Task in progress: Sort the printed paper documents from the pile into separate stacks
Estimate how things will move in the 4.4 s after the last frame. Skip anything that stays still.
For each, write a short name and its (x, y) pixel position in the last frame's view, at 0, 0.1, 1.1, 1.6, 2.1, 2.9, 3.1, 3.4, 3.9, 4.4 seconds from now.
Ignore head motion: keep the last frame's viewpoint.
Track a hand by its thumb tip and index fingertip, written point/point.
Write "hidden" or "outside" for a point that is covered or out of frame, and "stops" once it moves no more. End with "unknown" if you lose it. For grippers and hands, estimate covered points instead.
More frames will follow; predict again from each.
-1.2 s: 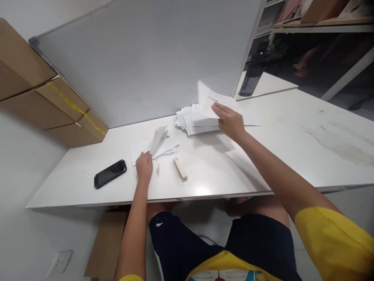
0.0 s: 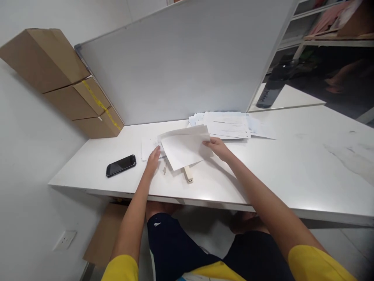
white paper set: (185, 147) (183, 152) (187, 145) (182, 152) (190, 139) (186, 146) (186, 146) (193, 169) (209, 195) (209, 201)
left hand: (162, 150)/(162, 146) (164, 153)/(166, 151) (166, 154)/(163, 146) (162, 152)/(163, 155) (153, 151)/(153, 159) (167, 157)/(167, 160) unknown
right hand: (203, 143)/(201, 144) (202, 145)/(201, 147) (205, 145)/(206, 148) (202, 149)/(203, 153) (214, 139)/(212, 138) (202, 146)/(200, 142) (206, 143)/(203, 141) (208, 168)/(203, 165) (232, 184)/(225, 183) (231, 189)/(223, 183)

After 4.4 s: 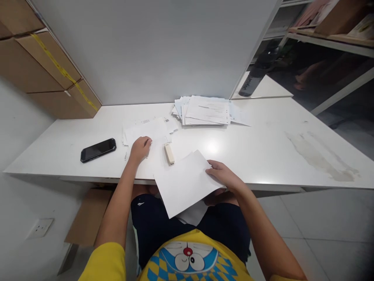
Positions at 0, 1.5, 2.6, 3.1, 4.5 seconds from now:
white paper set: (187, 183) (186, 168) hidden (206, 112) (208, 110)
left hand: (149, 141)/(152, 143) (150, 142)/(153, 145) (155, 143)/(149, 134) stops
right hand: (206, 171)/(200, 166) (179, 171)/(171, 167) unknown

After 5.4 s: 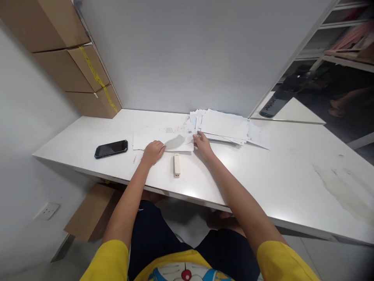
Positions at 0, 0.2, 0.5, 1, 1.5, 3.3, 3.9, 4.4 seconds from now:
white paper set: (171, 140) (175, 136) (174, 137) (170, 143) (169, 141) (174, 142) (185, 171) (190, 194)
left hand: (164, 146)/(163, 150) (160, 143)/(160, 146) (166, 150)/(168, 141) (160, 147)/(166, 144) (163, 147)/(164, 148) unknown
right hand: (194, 135)/(194, 131) (194, 139)/(192, 134) (190, 143)/(192, 143) (183, 144)/(181, 141) (178, 151)/(172, 147) (191, 139)/(192, 134) (209, 168)/(207, 160) (216, 190)/(217, 175)

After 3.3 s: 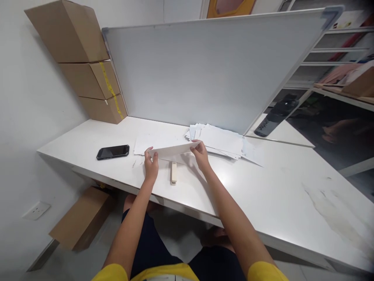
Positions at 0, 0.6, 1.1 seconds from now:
white paper set: (174, 150) (181, 177) (185, 202)
right hand: (190, 148)/(191, 143) (205, 176)/(204, 169) (210, 199)/(212, 185)

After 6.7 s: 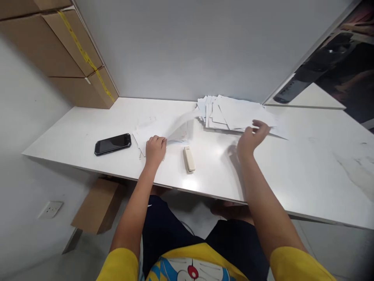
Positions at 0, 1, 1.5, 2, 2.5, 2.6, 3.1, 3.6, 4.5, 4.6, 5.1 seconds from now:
faintly printed paper set: (174, 130) (198, 138) (195, 131) (193, 130) (190, 134) (192, 134) (189, 131) (208, 171) (209, 184) (209, 185) (232, 143)
left hand: (164, 141)/(166, 141) (166, 138)/(164, 145) (163, 141)/(165, 138) (167, 144)/(161, 135) (165, 142)/(157, 134) (164, 141)/(155, 133) (166, 141)/(161, 132) (167, 141)/(170, 140) (188, 171)/(195, 158) (188, 173)/(195, 159) (189, 170)/(185, 147)

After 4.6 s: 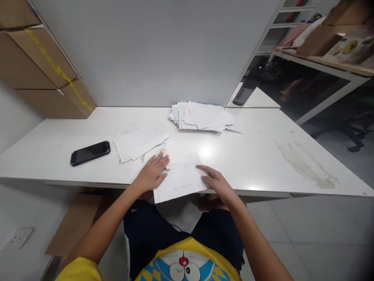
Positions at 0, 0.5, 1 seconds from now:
faintly printed paper set: (179, 177) (200, 141) (206, 117)
left hand: (166, 172)/(171, 159) (167, 169)/(162, 149) (168, 170)/(162, 149)
right hand: (201, 176)/(195, 166) (227, 142)/(222, 131) (218, 119)/(216, 119)

